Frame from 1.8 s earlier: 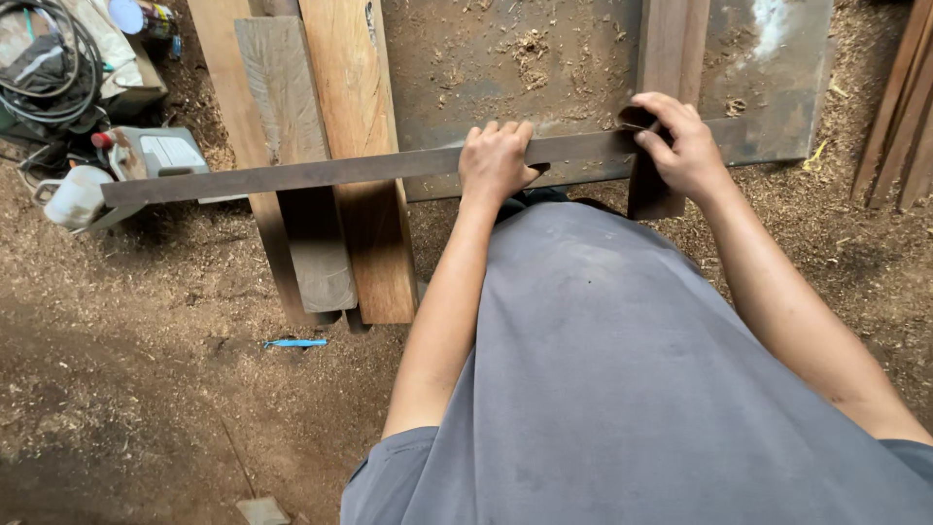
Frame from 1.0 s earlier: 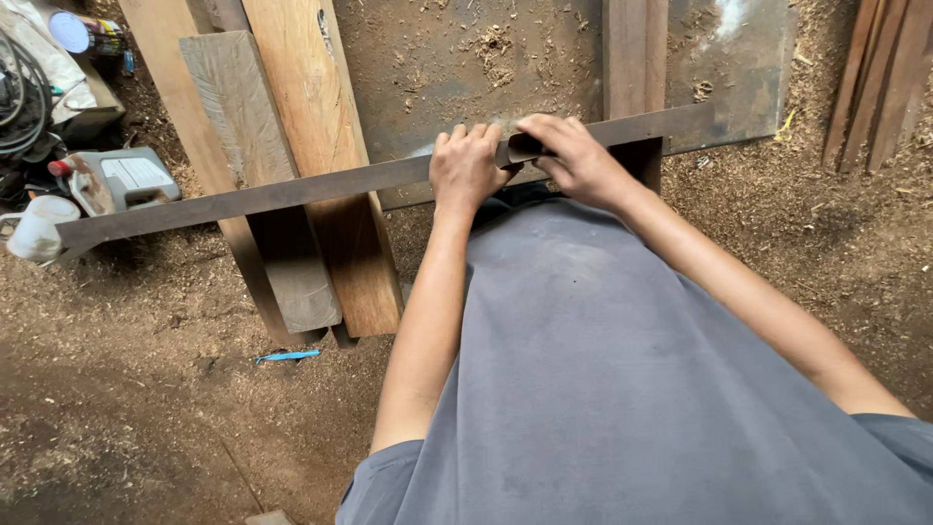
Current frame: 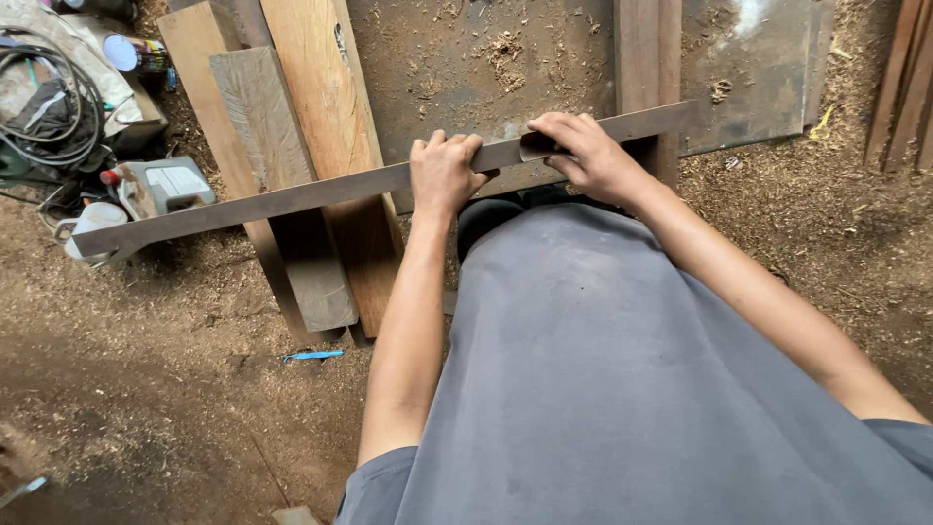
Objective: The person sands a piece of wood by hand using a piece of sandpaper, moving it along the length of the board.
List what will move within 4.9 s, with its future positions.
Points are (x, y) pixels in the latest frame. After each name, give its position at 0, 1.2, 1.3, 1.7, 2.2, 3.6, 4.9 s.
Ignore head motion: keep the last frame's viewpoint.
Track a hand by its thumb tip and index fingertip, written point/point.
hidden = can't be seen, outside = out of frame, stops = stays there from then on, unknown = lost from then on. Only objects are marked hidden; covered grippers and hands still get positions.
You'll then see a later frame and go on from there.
long dark wooden board: (388, 178) (360, 182) (350, 182) (344, 185) (347, 176) (333, 191) (331, 181)
folded piece of sandpaper: (536, 146) (599, 121) (607, 117) (537, 144) (538, 131) (510, 140) (502, 129)
left hand: (484, 176)/(473, 153) (510, 164)/(503, 136) (507, 160)/(498, 136) (502, 156)/(492, 139) (497, 161)/(485, 119) (486, 165)/(471, 142) (478, 157)/(471, 134)
right hand: (553, 163)/(536, 125) (604, 139)/(592, 105) (615, 136)/(605, 99) (550, 163)/(532, 122) (546, 149)/(535, 115) (520, 164)/(509, 124) (515, 148)/(505, 113)

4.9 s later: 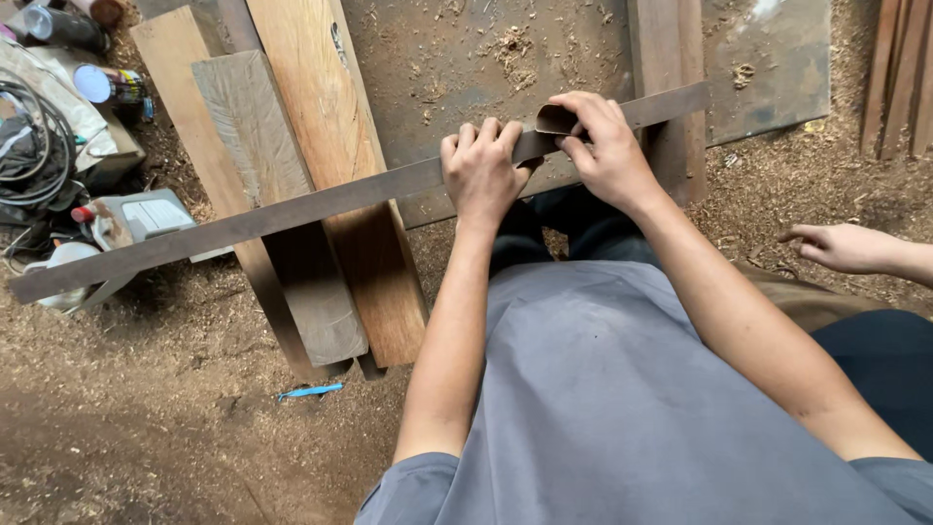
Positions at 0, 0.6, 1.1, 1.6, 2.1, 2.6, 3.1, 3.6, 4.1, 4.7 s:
long dark wooden board: (362, 191) (379, 185) (379, 183) (376, 180) (382, 174) (381, 179) (381, 187) stops
folded piece of sandpaper: (555, 121) (598, 104) (611, 109) (574, 116) (601, 102) (628, 104) (629, 110) (629, 111) (592, 121) (640, 106)
left hand: (523, 156)/(517, 130) (521, 162)/(516, 129) (531, 156)/(514, 130) (522, 153)/(519, 123) (534, 147)/(521, 120) (546, 149)/(525, 123) (542, 157)/(526, 130) (539, 160)/(526, 127) (530, 161)/(522, 131) (480, 197)/(465, 140)
right hand: (570, 142)/(560, 103) (597, 131)/(584, 91) (619, 134)/(605, 93) (571, 142)/(573, 91) (600, 131)/(602, 82) (629, 131)/(624, 77) (636, 136)/(617, 83) (634, 143)/(619, 80) (602, 150)/(586, 90) (634, 144)/(633, 68)

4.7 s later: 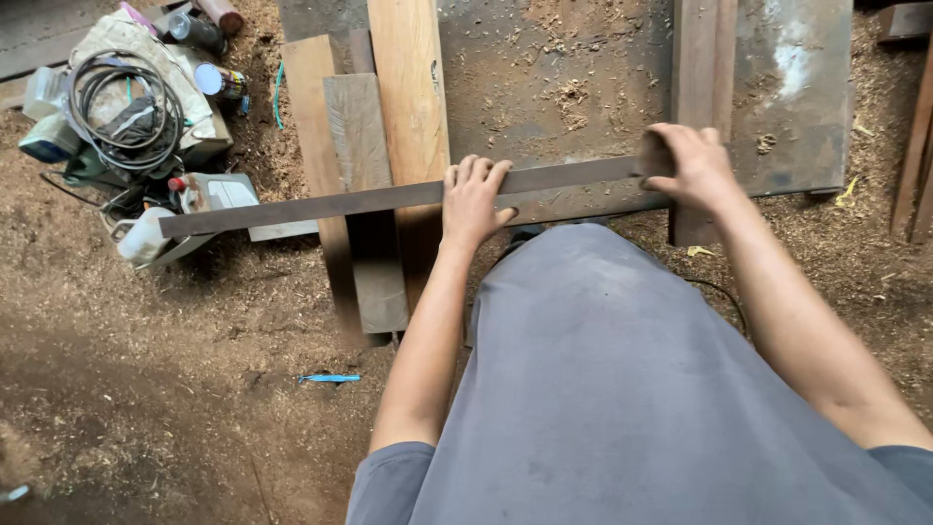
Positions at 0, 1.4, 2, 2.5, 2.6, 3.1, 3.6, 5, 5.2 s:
long dark wooden board: (434, 193) (437, 199) (452, 192) (469, 186) (470, 186) (466, 186) (463, 186) (523, 189) (525, 183)
folded piece of sandpaper: (655, 156) (611, 171) (614, 168) (591, 170) (592, 170) (580, 171) (584, 172) (565, 187) (588, 183)
left hand: (511, 212)/(508, 161) (492, 212)/(467, 166) (487, 206)/(470, 181) (505, 198)/(490, 173) (506, 197)/(491, 171) (503, 196)/(495, 168) (503, 197)/(494, 170) (520, 204)/(518, 175) (520, 196)/(520, 172)
right hand: (646, 187)/(651, 125) (615, 196)/(616, 138) (608, 197)/(609, 139) (590, 197)/(584, 141) (590, 198)/(585, 142) (582, 199)/(570, 141) (585, 196)/(577, 145) (565, 202)/(558, 156) (585, 204)/(576, 156)

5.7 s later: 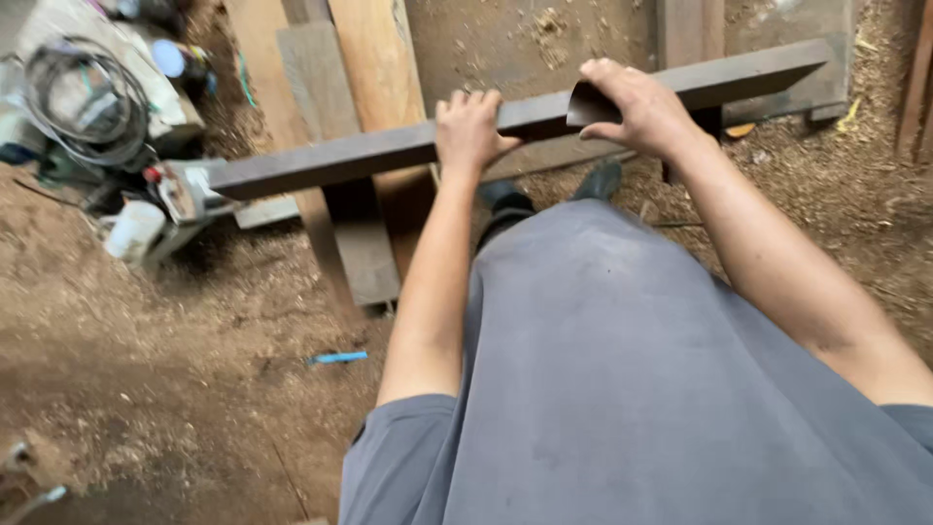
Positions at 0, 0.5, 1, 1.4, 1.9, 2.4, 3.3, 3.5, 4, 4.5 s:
long dark wooden board: (520, 118) (523, 124) (549, 109) (564, 112) (553, 111) (556, 109) (572, 113) (573, 111) (575, 112) (596, 107)
folded piece of sandpaper: (589, 106) (583, 117) (572, 98) (574, 104) (576, 98) (580, 104) (557, 115) (552, 121) (552, 120) (560, 117)
left hand: (516, 139)/(493, 104) (502, 153)/(493, 108) (525, 138)/(503, 105) (495, 147)/(475, 114) (488, 149)/(480, 115) (464, 150)/(448, 115) (471, 151)/(459, 125) (471, 151)/(462, 123) (472, 151)/(462, 123) (486, 151)/(486, 127)
right hand: (583, 139)/(580, 74) (579, 152)/(566, 81) (572, 135)/(562, 66) (573, 137)/(562, 70) (569, 128)/(561, 62) (580, 138)/(574, 70) (558, 136)/(549, 85) (554, 142)/(544, 91) (553, 146)/(542, 89) (563, 142)/(551, 87)

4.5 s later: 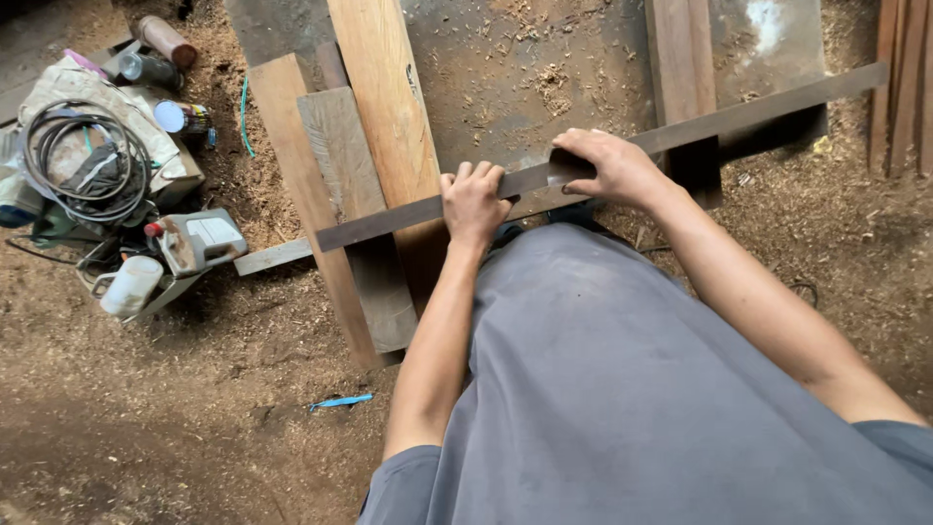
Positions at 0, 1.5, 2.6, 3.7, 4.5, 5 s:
long dark wooden board: (601, 157) (630, 156) (640, 156) (649, 153) (645, 152) (635, 153)
folded piece of sandpaper: (569, 168) (614, 160) (595, 168) (593, 165) (586, 162) (574, 172)
left hand: (499, 199)/(500, 178) (541, 198)/(524, 173) (539, 201)/(528, 177) (538, 199)/(529, 174) (540, 195)/(528, 174) (540, 191)/(528, 173)
right hand: (573, 190)/(559, 142) (611, 192)/(608, 132) (605, 195)/(576, 138) (596, 188)/(579, 145) (583, 184)/(574, 144) (576, 183)/(561, 154)

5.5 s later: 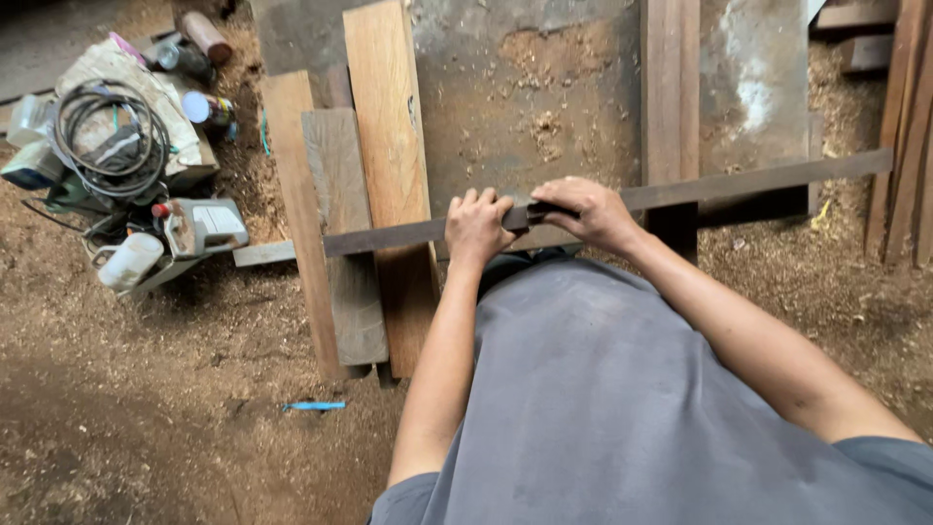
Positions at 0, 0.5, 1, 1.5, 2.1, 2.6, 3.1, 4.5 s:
long dark wooden board: (608, 203) (601, 206) (599, 203) (590, 205) (589, 206) (596, 205) (606, 198) (603, 205)
right hand: (545, 218)/(537, 194) (546, 220)/(537, 193) (545, 220)/(544, 188) (546, 212)/(546, 184) (541, 216)/(546, 185) (546, 234)/(530, 194) (552, 227)/(543, 193) (559, 238)/(549, 184)

